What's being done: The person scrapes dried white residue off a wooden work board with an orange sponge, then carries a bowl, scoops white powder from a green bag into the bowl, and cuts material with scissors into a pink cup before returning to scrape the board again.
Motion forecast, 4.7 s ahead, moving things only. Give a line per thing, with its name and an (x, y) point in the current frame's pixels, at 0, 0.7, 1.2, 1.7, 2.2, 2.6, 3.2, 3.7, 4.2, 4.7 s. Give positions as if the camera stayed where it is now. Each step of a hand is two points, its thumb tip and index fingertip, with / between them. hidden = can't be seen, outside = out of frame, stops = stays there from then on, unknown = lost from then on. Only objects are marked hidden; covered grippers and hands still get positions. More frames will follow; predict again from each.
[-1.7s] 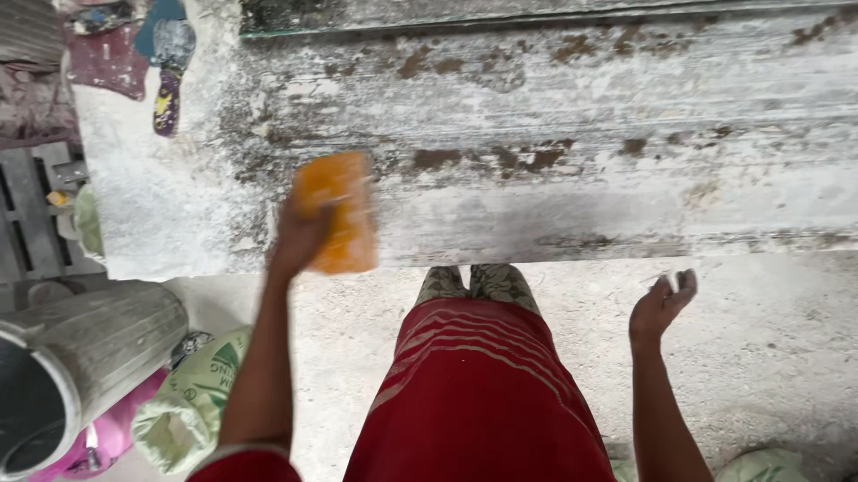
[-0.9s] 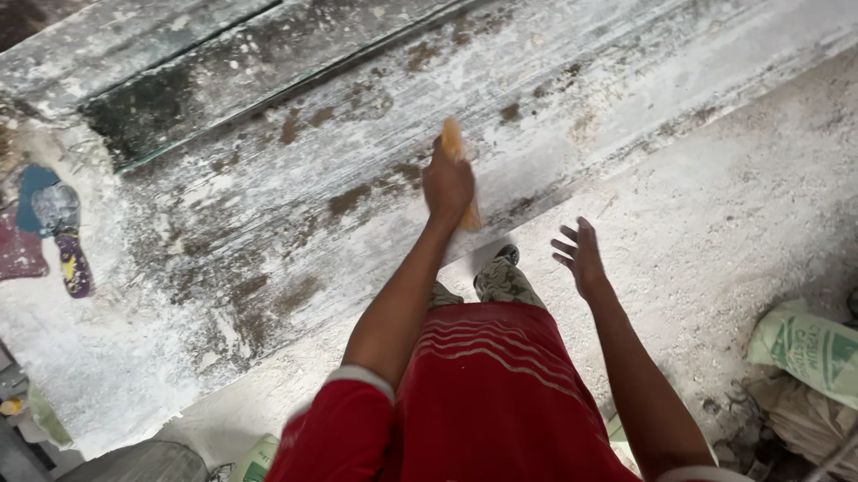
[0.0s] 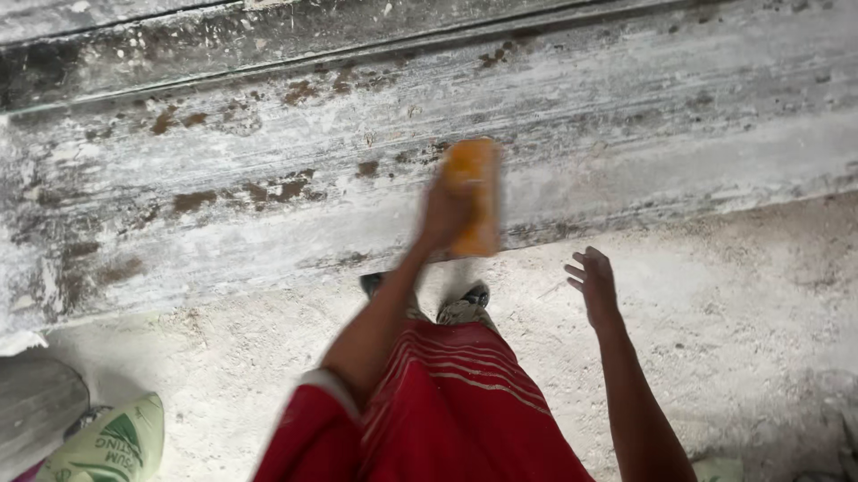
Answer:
orange plastic scraper: (472, 197) (471, 145) (517, 104) (392, 140) (575, 104) (647, 145) (508, 231) (479, 201) (737, 126) (794, 207)
left hand: (475, 183)/(460, 156) (469, 135)/(460, 122) (542, 90)/(534, 63) (424, 117)/(397, 99) (576, 89)/(568, 78) (651, 131)/(635, 126) (493, 218)/(482, 215) (494, 211)/(468, 186) (714, 161)/(718, 128) (777, 234)/(796, 227)
right hand: (586, 248)/(584, 239) (603, 188)/(604, 178) (607, 180)/(604, 170) (727, 189)/(729, 177) (752, 144)/(765, 120) (752, 143)/(753, 116) (800, 214)/(797, 209) (806, 216)/(792, 220) outside/(812, 207) outside

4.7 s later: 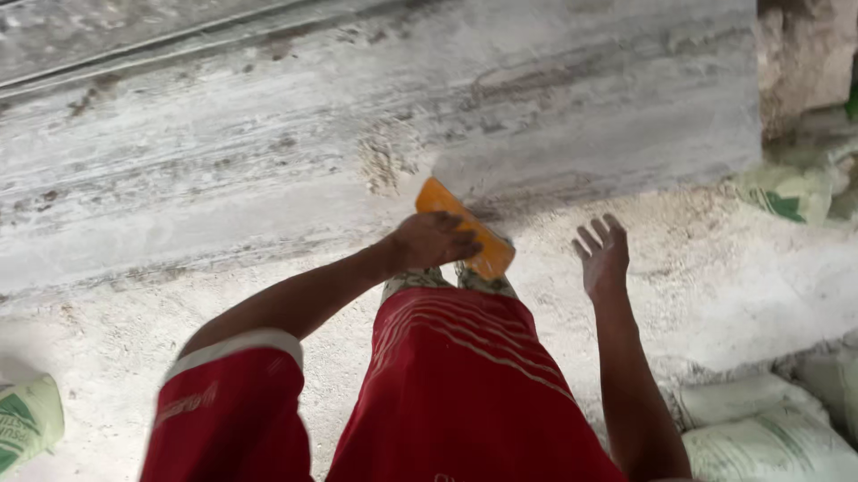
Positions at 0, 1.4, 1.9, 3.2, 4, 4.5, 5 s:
orange plastic scraper: (465, 229) (443, 158) (459, 135) (559, 54) (519, 44) (673, 55) (674, 17)
left hand: (447, 257)/(467, 250) (440, 154)/(438, 144) (457, 118)/(438, 107) (567, 39)/(553, 30) (512, 37)/(504, 7) (665, 44)/(648, 19) outside
right hand: (616, 220)/(608, 210) (631, 191)/(640, 175) (539, 157)/(550, 134) (640, 132)/(653, 109) (735, 71)/(743, 53) (740, 82)/(745, 66) (738, 74)/(748, 54)

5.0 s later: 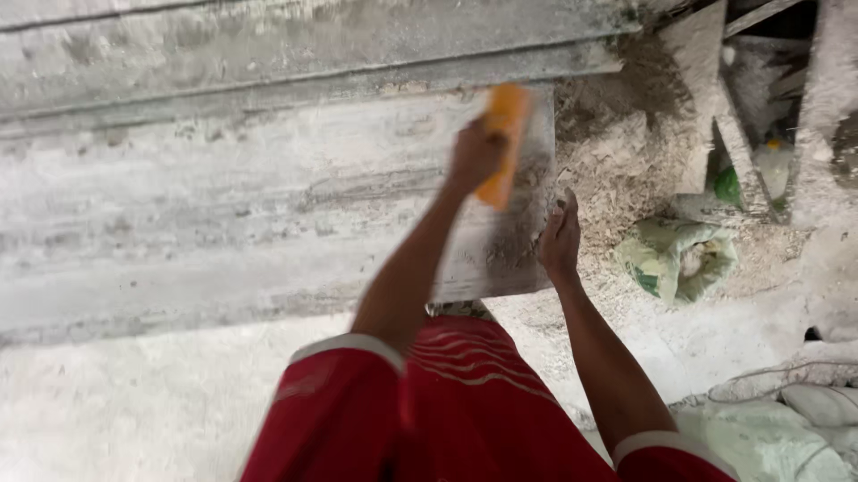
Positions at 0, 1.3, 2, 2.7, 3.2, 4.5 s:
orange plastic scraper: (503, 145) (519, 238) (430, 190) (469, 147) (550, 155) (226, 349)
left hand: (490, 124)/(485, 112) (544, 242)/(540, 246) (447, 174)/(439, 155) (491, 132)/(471, 114) (558, 183)/(572, 181) (202, 381)/(214, 374)
right hand: (556, 199)/(572, 179) (621, 264)/(613, 256) (546, 225)/(557, 207) (550, 222)/(562, 208) (559, 227)/(561, 220) (231, 301)/(249, 298)

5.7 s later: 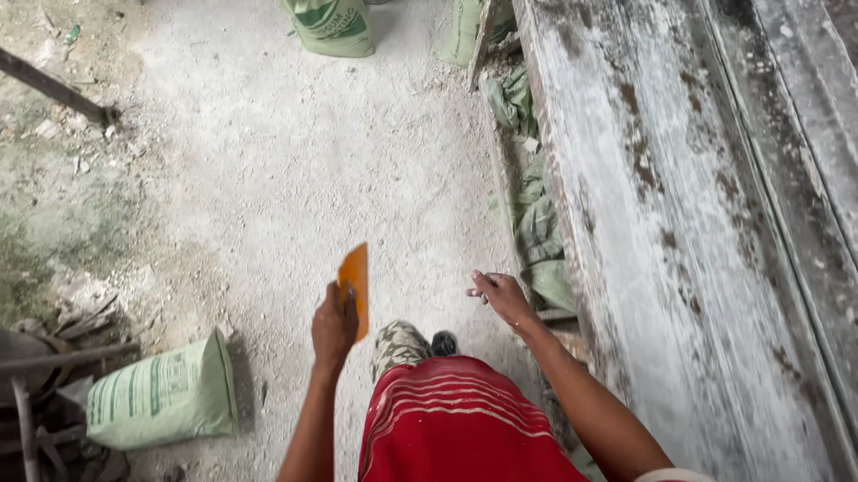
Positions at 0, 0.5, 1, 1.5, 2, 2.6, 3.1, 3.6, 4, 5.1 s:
orange plastic scraper: (354, 292) (445, 126) (541, 7) (544, 6) (555, 15) outside outside outside outside outside
left hand: (351, 296)/(342, 291) (440, 160)/(464, 139) (539, 49)/(565, 38) (540, 61)/(550, 41) (554, 49)/(570, 30) (578, 16)/(586, 6) (594, 36)/(601, 27) (599, 9)/outside (593, 22)/(593, 19) outside
right hand: (470, 275)/(468, 284) (500, 174)/(503, 180) (532, 120)/(531, 122) (565, 83)/(558, 79) (570, 88)/(564, 84) (620, 51)/(613, 50) (644, 29)/(638, 29) (620, 52)/(622, 43) (611, 56)/(613, 48) (605, 58)/(610, 50)

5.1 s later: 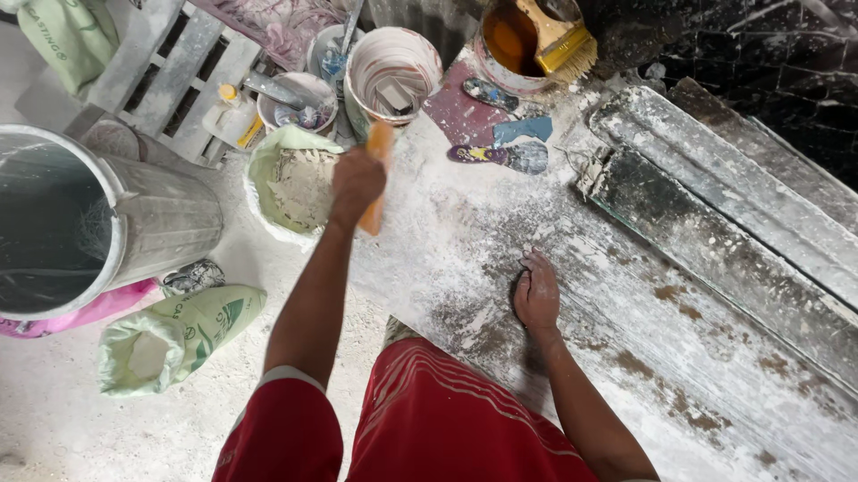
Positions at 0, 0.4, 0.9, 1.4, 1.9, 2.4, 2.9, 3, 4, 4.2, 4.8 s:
orange plastic scraper: (375, 177) (330, 168) (316, 160) (440, 113) (437, 91) stops
plaster-coated orange bucket: (394, 75) (394, 75) (394, 75) (394, 75) (394, 75) (395, 88) (397, 89) (397, 88) (465, 202) (486, 226) (439, 222)
small white rectangular scoop with dark scraper: (395, 96) (395, 96) (395, 96) (395, 96) (395, 96) (395, 96) (395, 96) (395, 96) (456, 196) (472, 217) (498, 119)
left hand: (390, 156)/(378, 147) (356, 157)/(350, 154) (324, 151)/(298, 133) (433, 104)/(415, 102) (409, 108)/(405, 104) (383, 130)/(384, 137) (391, 113)/(386, 117) (383, 108)/(379, 114) (388, 239)/(383, 245) (410, 259)/(399, 266) (362, 251)/(355, 258)
right hand: (528, 273)/(525, 260) (531, 276)/(528, 263) (531, 275)/(529, 262) (527, 280)/(527, 267) (528, 284)/(528, 273) (447, 230)/(439, 219) (445, 233)/(444, 216) (444, 234)/(444, 216) (465, 228)/(458, 206) (485, 248)/(484, 237) (506, 179)/(505, 162)

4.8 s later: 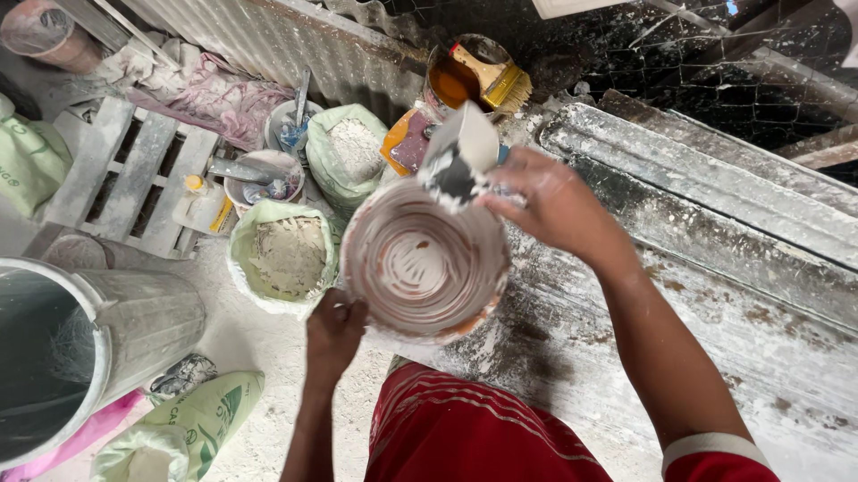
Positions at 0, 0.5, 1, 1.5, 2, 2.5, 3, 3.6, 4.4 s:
plaster-coated orange bucket: (425, 258) (409, 275) (409, 278) (401, 272) (403, 263) (398, 264) (404, 266) (495, 308) (658, 473)
small white rectangular scoop with dark scraper: (460, 155) (447, 149) (437, 168) stops
left hand: (362, 301)/(356, 309) (342, 314)/(331, 321) (416, 305)/(406, 303) (398, 318)/(398, 318) (422, 275)/(423, 271) (427, 263)/(425, 260) (293, 226)/(297, 223) (450, 261)/(450, 245) (666, 413)/(664, 398)
right hand: (481, 204)/(476, 190) (450, 185)/(453, 177) (438, 199)/(429, 187) (502, 248)/(493, 253) (503, 245)/(488, 240) (498, 261)/(486, 248) (474, 282)/(478, 256) (566, 335)/(567, 301) outside

